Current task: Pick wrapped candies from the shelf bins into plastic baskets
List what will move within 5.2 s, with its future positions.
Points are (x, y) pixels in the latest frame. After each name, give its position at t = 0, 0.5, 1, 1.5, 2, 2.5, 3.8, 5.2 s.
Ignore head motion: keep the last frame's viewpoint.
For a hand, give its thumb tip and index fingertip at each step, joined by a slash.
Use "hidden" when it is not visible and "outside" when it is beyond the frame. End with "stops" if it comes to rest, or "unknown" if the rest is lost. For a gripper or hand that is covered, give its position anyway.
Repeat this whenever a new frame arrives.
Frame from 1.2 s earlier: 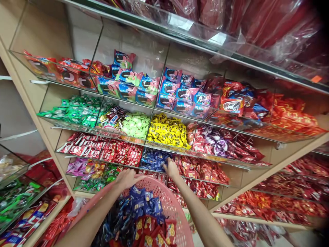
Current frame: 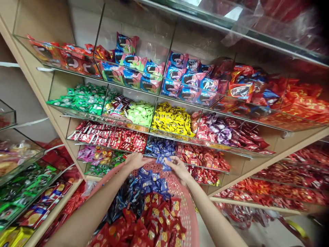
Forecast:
pink plastic basket of candies: (143, 214) (142, 198) (144, 187) (142, 196) (143, 201) (139, 212) (140, 219) (151, 177)
blue wrapped candies: hidden hidden hidden hidden (172, 145) (173, 150) (156, 168) hidden
right hand: (167, 160)/(169, 158) (168, 167)/(166, 164) (164, 144)/(165, 135) (168, 147)/(165, 140) (169, 141)/(170, 142) (170, 152)/(173, 148) (152, 166)/(155, 163) (170, 158)/(167, 158)

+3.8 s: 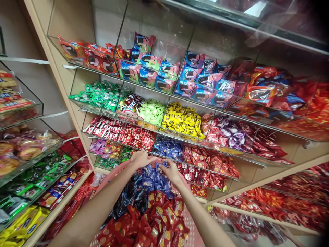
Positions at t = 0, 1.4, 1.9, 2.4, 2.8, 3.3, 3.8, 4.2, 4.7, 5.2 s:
pink plastic basket of candies: (147, 213) (158, 174) (148, 178) (146, 188) (148, 191) (156, 176) (155, 190) (151, 191) (149, 183) (157, 165)
blue wrapped candies: hidden hidden hidden (174, 148) (171, 160) hidden hidden hidden hidden hidden
blue wrapped candies: hidden hidden hidden hidden hidden hidden hidden (160, 173) (173, 153) (173, 147)
left hand: (157, 158)/(146, 159) (163, 156)/(154, 160) (153, 154)/(144, 159) (152, 154)/(142, 159) (153, 155)/(143, 159) (160, 157)/(152, 161) (166, 160)/(156, 162) (159, 159)/(150, 164) (154, 158)/(145, 163) (153, 159)/(146, 163)
right hand: (159, 163)/(162, 161) (177, 158)/(175, 156) (167, 148)/(175, 143) (172, 147)/(175, 145) (171, 158)/(173, 156) (165, 178)/(168, 173) (167, 178)/(167, 170) (159, 176)/(159, 167) (171, 154)/(170, 151) (171, 150)/(171, 146)

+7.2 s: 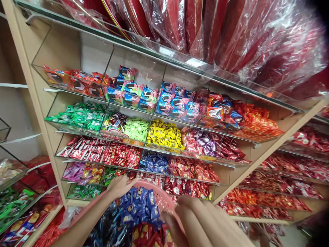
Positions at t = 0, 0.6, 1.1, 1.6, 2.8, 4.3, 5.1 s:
pink plastic basket of candies: (131, 223) (123, 207) (126, 209) (125, 207) (128, 221) (129, 215) (142, 235)
blue wrapped candies: hidden hidden hidden hidden (159, 164) (158, 161) (160, 208)
left hand: (137, 179)/(127, 188) (123, 183)/(115, 192) (130, 178)/(121, 189) (130, 178)/(122, 188) (132, 176)/(124, 184) (135, 176)/(126, 185) (146, 182)/(136, 190)

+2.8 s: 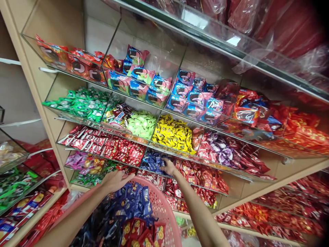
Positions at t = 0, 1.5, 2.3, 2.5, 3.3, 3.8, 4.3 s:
pink plastic basket of candies: (123, 225) (125, 218) (136, 244) (138, 237) (134, 239) (133, 246) (130, 242)
blue wrapped candies: (163, 164) (162, 160) (160, 216) (167, 220) (169, 214) (173, 207) hidden
left hand: (132, 176)/(123, 181) (135, 176)/(125, 183) (146, 184)/(135, 190) (147, 184)/(136, 191) (149, 185)/(138, 190) (150, 185)/(138, 188) (145, 182)/(135, 189)
right hand: (160, 169)/(161, 159) (159, 163)/(161, 159) (161, 227)/(158, 214) (169, 229)/(165, 215) (170, 220)/(168, 207) (165, 210)/(166, 210) (131, 214)/(136, 204)

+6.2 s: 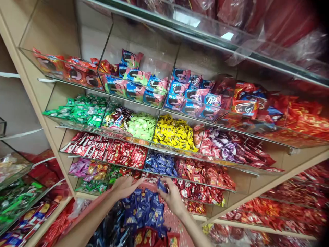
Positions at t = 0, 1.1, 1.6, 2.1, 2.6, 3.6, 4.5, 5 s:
pink plastic basket of candies: (134, 226) (133, 211) (132, 232) (133, 237) outside outside (126, 219) (120, 237)
blue wrapped candies: hidden hidden (171, 170) (147, 187) (142, 192) hidden hidden hidden
left hand: (142, 179)/(132, 189) (137, 180)/(130, 189) (137, 180)/(128, 189) (140, 174)/(133, 190) (140, 175)/(133, 189) (139, 178)/(131, 192) (130, 179)/(123, 189) (125, 176)/(116, 191)
right hand: (160, 188)/(160, 180) (165, 169)/(171, 165) (172, 169)/(171, 167) (145, 189)/(145, 188) (138, 195)/(138, 190) (149, 207)/(149, 205) (163, 156)/(163, 152) (169, 157)/(167, 156)

